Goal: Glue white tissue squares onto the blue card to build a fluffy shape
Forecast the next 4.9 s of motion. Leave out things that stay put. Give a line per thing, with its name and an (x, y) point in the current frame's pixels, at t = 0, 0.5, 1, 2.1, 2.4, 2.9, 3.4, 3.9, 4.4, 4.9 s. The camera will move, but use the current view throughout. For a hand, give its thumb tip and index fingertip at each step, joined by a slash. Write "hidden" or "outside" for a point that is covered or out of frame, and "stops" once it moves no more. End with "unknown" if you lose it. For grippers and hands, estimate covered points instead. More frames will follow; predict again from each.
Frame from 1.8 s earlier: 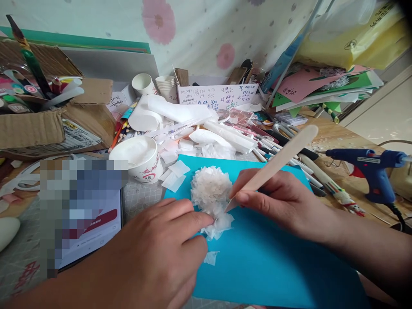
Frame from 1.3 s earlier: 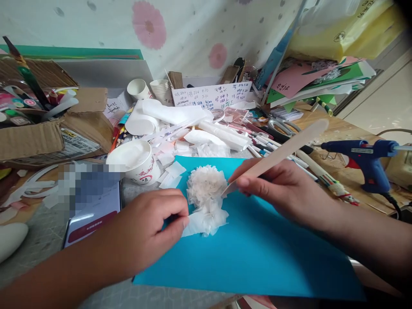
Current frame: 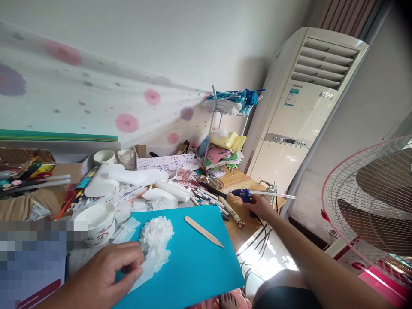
blue hot glue gun: (245, 196) (230, 220) (203, 255) (193, 279) (196, 275) (190, 282) (191, 282) (192, 283) (188, 286) (194, 285)
white tissue square: (144, 273) (145, 303) stops
left hand: (142, 265)/(130, 279) outside (137, 300)/(150, 308) (136, 292)/(128, 308) (137, 290)/(129, 306) (137, 290)/(127, 307) (137, 290)/(126, 308) (137, 289)/(126, 308) (137, 290)/(127, 308) (133, 291)/(130, 305)
right hand: (247, 199)/(248, 195) (225, 236)/(217, 220) (211, 273)/(210, 273) (200, 274)/(207, 281) (204, 273)/(210, 276) (199, 279)/(206, 283) unknown

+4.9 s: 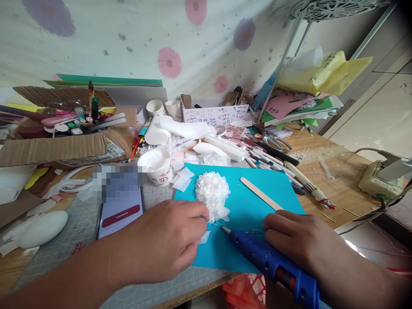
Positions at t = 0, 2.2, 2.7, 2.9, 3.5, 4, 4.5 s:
pointed wooden craft stick: (262, 195) (262, 195) (262, 195) (262, 195) (262, 195) (269, 202) hidden
blue hot glue gun: (274, 266) hidden (350, 159) (331, 158) (320, 172) stops
white tissue square: (205, 237) (205, 237) (206, 246) (206, 250) (207, 264) (217, 249) (222, 244)
left hand: (195, 237)/(193, 248) (190, 253)/(183, 263) unknown

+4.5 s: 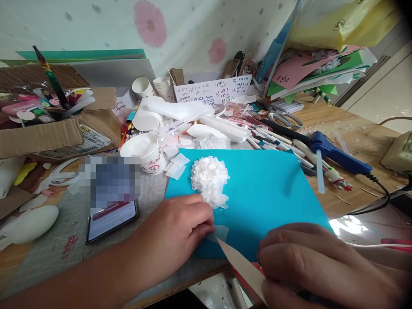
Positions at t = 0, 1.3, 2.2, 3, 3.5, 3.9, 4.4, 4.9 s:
pointed wooden craft stick: hidden (230, 242) (254, 242) (245, 253) (278, 251) (310, 249) (361, 246) (295, 271)
white tissue square: (220, 233) (219, 218) (219, 219) (215, 221) (213, 222) (213, 222) hidden hidden
white tissue square: (174, 170) (174, 170) (174, 170) (174, 170) (174, 170) (173, 167) (233, 222) (226, 211)
left hand: (213, 222)/(209, 235) (204, 222)/(206, 232) (204, 232)/(219, 233) (195, 236)/(207, 245) (170, 180)/(170, 178) (165, 178)/(173, 183) (218, 219)/(214, 231) (212, 214)/(212, 225)

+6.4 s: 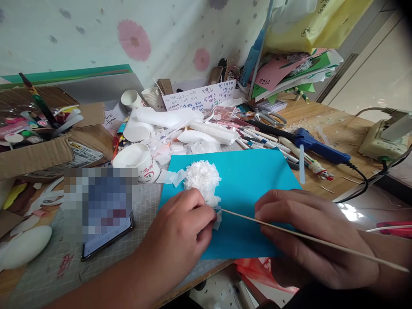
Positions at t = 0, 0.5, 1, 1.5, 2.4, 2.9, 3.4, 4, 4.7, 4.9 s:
pointed wooden craft stick: (309, 238) (284, 256) (308, 233) (300, 199) (279, 207) (266, 201) (268, 206) (268, 206) (272, 207) (273, 210)
white tissue square: (178, 177) (178, 177) (178, 177) (182, 178) (221, 211) (215, 215) (217, 216) (219, 214) (217, 217) (213, 217)
left hand: (204, 217)/(211, 228) (201, 221)/(211, 233) (187, 221)/(199, 234) (179, 185)/(179, 182) (204, 210)/(214, 217) (201, 202)/(205, 209) (209, 206)/(213, 214) (211, 214)/(216, 226) (205, 232)/(220, 225) (209, 242)/(222, 226)
right hand: (267, 230)/(257, 234) (255, 247)/(242, 245) (266, 226)/(254, 230) (262, 197)/(254, 198) (257, 211)/(258, 222) (250, 203)/(250, 214) (250, 209)/(249, 220) (248, 210)/(245, 219) (253, 211)/(250, 223) (256, 212)/(252, 223)

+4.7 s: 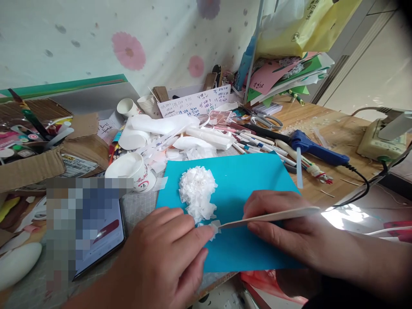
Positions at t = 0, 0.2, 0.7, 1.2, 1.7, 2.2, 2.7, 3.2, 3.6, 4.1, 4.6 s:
pointed wooden craft stick: (269, 217) (270, 221) (281, 189) (279, 210) (274, 217) (274, 220) (279, 224) (278, 224) (279, 225) (279, 202) (275, 204)
white tissue square: (160, 183) (160, 183) (160, 183) (160, 183) (160, 183) (164, 184) (163, 183) (163, 183) (208, 210) (214, 219) (214, 220)
left hand: (201, 245)/(216, 237) (206, 255)/(220, 237) (161, 198)/(163, 187) (168, 194)/(169, 197) (167, 204)/(170, 193) (159, 191)/(157, 194) (163, 194)/(159, 179) (157, 189)/(155, 192) (192, 210)/(199, 209) (202, 217)/(214, 219) (204, 218)/(211, 220)
right hand: (250, 222)/(247, 235) (253, 223)/(249, 235) (253, 196)/(249, 209) (260, 211)/(255, 221) (257, 220)/(250, 230) (257, 227)/(248, 234) (260, 229)/(252, 237) (260, 228)/(251, 238) (260, 229)/(253, 237) (259, 206)/(252, 213) (255, 206)/(249, 214)

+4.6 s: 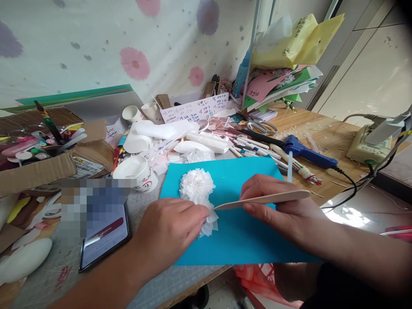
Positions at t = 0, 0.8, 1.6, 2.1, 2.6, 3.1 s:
pointed wooden craft stick: (263, 200) (249, 200) (250, 197) (250, 196) (250, 201) (241, 211)
white tissue square: (210, 216) (201, 207) (203, 218) (203, 221) (202, 217) (193, 212)
left hand: (201, 216)/(208, 217) (190, 203)/(196, 203) (185, 213)/(205, 224) (187, 208)/(208, 214) (191, 210)/(209, 218) (180, 203)/(200, 202)
right hand: (246, 203)/(240, 209) (237, 202)/(237, 211) (237, 197)/(238, 207) (237, 198)/(237, 207) (239, 205)/(237, 214) (234, 212)/(231, 221)

